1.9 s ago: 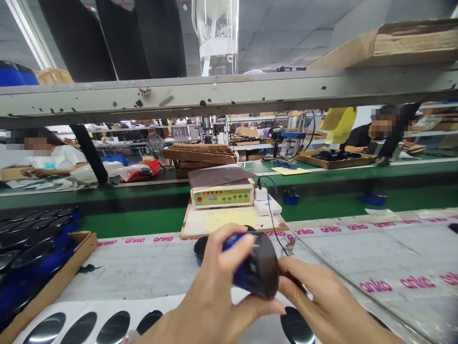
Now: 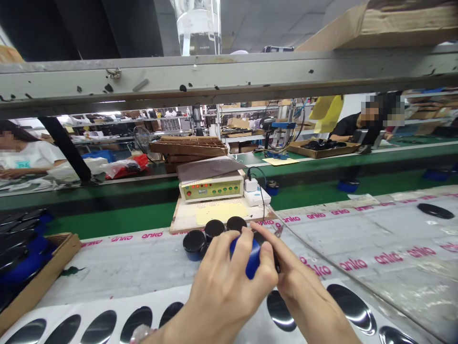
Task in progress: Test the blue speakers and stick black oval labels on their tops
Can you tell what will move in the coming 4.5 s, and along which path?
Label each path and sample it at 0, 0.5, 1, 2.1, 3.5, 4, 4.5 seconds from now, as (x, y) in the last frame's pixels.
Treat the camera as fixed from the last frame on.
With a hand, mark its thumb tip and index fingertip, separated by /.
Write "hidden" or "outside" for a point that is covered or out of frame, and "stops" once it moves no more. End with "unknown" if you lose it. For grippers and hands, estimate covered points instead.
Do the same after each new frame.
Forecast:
blue speaker with black top: (254, 258) (249, 265) (213, 234) hidden (208, 252) stops
blue speaker with black top: hidden hidden (216, 264) (242, 249) (255, 264) (235, 230) (256, 240)
black charging cable: (263, 205) (270, 222) (293, 222) (292, 216) hidden (313, 231) hidden
left hand: (253, 256)/(266, 248) (263, 286)/(251, 227) (227, 238)/(215, 213) (231, 216)/(249, 222) (264, 288)/(263, 278) (244, 243)/(236, 211) (264, 251)/(262, 224)
right hand: (275, 259)/(256, 227) (271, 285)/(255, 275) (313, 205)/(316, 222) (290, 252)/(284, 259) unknown

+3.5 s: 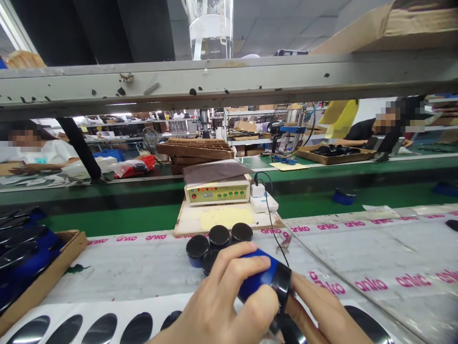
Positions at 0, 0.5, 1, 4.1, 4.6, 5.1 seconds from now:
blue speaker with black top: (263, 281) (241, 241) (261, 252) hidden (238, 260) (238, 260)
blue speaker with black top: (345, 196) (345, 196) hidden (287, 246) (276, 243) (276, 243)
black charging cable: hidden (325, 247) hidden (296, 225) (298, 227) (300, 230)
left hand: (273, 310)/(274, 299) (250, 254)/(243, 220) (272, 263)/(269, 233) (302, 244)/(301, 229) (184, 230)/(191, 280) (180, 254)/(177, 239)

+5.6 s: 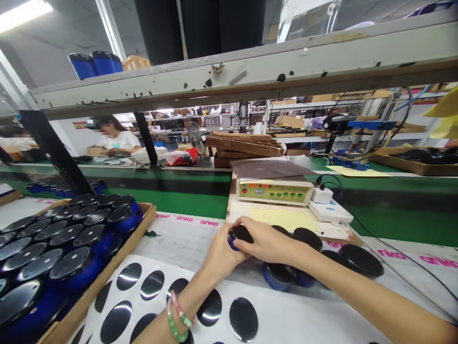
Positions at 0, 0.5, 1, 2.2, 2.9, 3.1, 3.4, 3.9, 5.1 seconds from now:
blue speaker with black top: (240, 238) (235, 236) (223, 235) (224, 238) (216, 235) stops
blue speaker with black top: (281, 232) (270, 236) (260, 240) (239, 238) (239, 238) (239, 238) (239, 238) (241, 238) (250, 252)
blue speaker with black top: (278, 274) (278, 274) (278, 274) (278, 274) (290, 239) stops
black oval label: (386, 342) (386, 342) (386, 342) (386, 342) (386, 342) outside (360, 322) (296, 241) (249, 246)
left hand: (247, 250)/(240, 224) (242, 246)/(232, 223) (227, 242)/(222, 220) (237, 241)/(241, 224) (300, 259)/(311, 248) outside outside (251, 249)/(241, 226) (257, 267)/(248, 237)
right hand: (239, 241)/(236, 230) (235, 233)/(234, 222) (262, 242)/(252, 237) (286, 238)/(271, 217) (370, 288)/(352, 289) outside outside (302, 227)/(310, 237) (255, 234)/(260, 244)

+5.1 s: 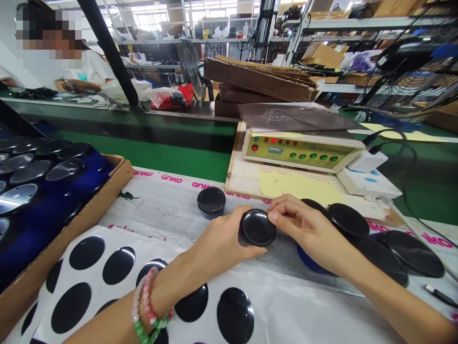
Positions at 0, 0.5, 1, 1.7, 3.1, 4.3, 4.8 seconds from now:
blue speaker with black top: (256, 230) (257, 230) (257, 229) (257, 230) (271, 222) stops
blue speaker with black top: (313, 210) (313, 210) (313, 210) (313, 210) (314, 218) (333, 229) (326, 224)
blue speaker with black top: (381, 261) (381, 261) (381, 261) (381, 261) (381, 261) (400, 276) outside
black oval label: (258, 227) (259, 227) (259, 226) (259, 227) (274, 218) stops
left hand: (264, 250)/(256, 210) (265, 249)/(256, 210) (264, 250)/(255, 212) (266, 250)/(259, 212) (299, 240)/(333, 211) (343, 251)/(347, 238) (332, 308)/(350, 253)
right hand: (270, 212)/(273, 224) (269, 213)/(274, 225) (270, 214)/(275, 224) (271, 215)/(276, 225) (340, 231)/(329, 204) (383, 277)/(362, 242) outside

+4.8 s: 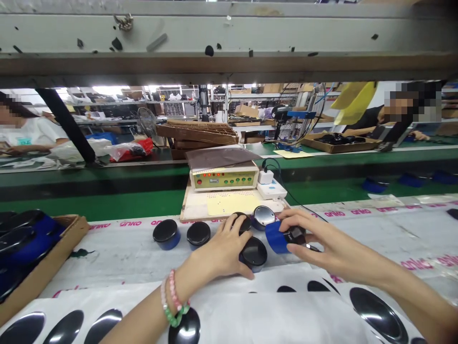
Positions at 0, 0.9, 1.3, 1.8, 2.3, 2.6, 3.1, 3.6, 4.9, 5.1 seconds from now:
blue speaker with black top: (263, 218) (263, 218) (263, 222) (262, 228) (266, 225) (266, 225) (266, 225) hidden (284, 217) (287, 220)
blue speaker with black top: (241, 224) (236, 226) (238, 226) (237, 225) (243, 227) (247, 235) (248, 237) (216, 251) (211, 248) (211, 248)
blue speaker with black top: (253, 253) (253, 253) (253, 253) (253, 253) (264, 255) (272, 255) (273, 253) hidden (270, 233) (270, 232)
blue speaker with black top: (285, 236) (191, 262) (180, 248) stops
blue speaker with black top: (290, 229) (290, 229) (290, 229) (290, 229) (290, 229) (290, 229) (297, 221) (265, 228) (294, 254) (297, 247)
black oval label: (185, 328) (185, 328) (185, 328) (185, 328) (185, 328) (185, 328) (185, 328) (185, 328) (185, 328) (207, 325)
left hand: (251, 281)/(256, 238) (190, 221)/(196, 200) (216, 220)/(227, 207) (242, 235)/(244, 214) (246, 241)/(250, 216) (253, 251)/(252, 220) (254, 255)/(254, 222) (192, 183)/(196, 173) outside/(143, 295) outside/(170, 297)
right hand: (291, 245)/(279, 232) (182, 266)/(180, 266) (244, 221)/(233, 208) (269, 232)/(251, 222) (258, 257)/(248, 250) (273, 254)/(260, 239) (296, 226)/(285, 216) (209, 258)/(203, 256) (266, 237)/(264, 216) (224, 323)/(208, 314)

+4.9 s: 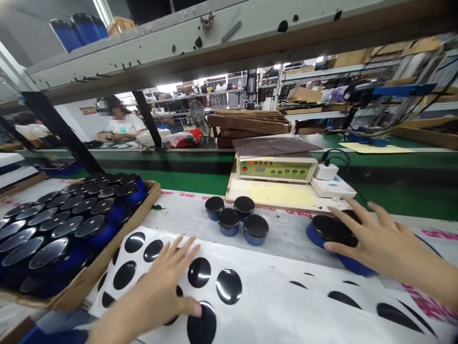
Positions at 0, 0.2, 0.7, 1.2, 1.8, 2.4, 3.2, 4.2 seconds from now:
blue speaker with black top: (326, 231) (325, 230) (325, 230) (325, 230) (325, 230) (325, 230) (325, 230) (305, 228)
black oval label: (229, 286) (247, 287) (257, 277) (258, 221) stops
left hand: (195, 296)/(200, 245) (219, 320)/(218, 255) (216, 303)/(219, 255) (259, 247)/(244, 218) (257, 239)/(247, 216) (257, 239)/(248, 218) (258, 243)/(247, 217) (251, 231)/(253, 222)
right hand: (320, 233)/(320, 212) (268, 288)/(253, 276) (260, 268)/(262, 277) (260, 206)/(267, 219) (260, 212)/(265, 223) (260, 213)/(266, 222) (263, 209)/(260, 212) (301, 235)/(287, 222)

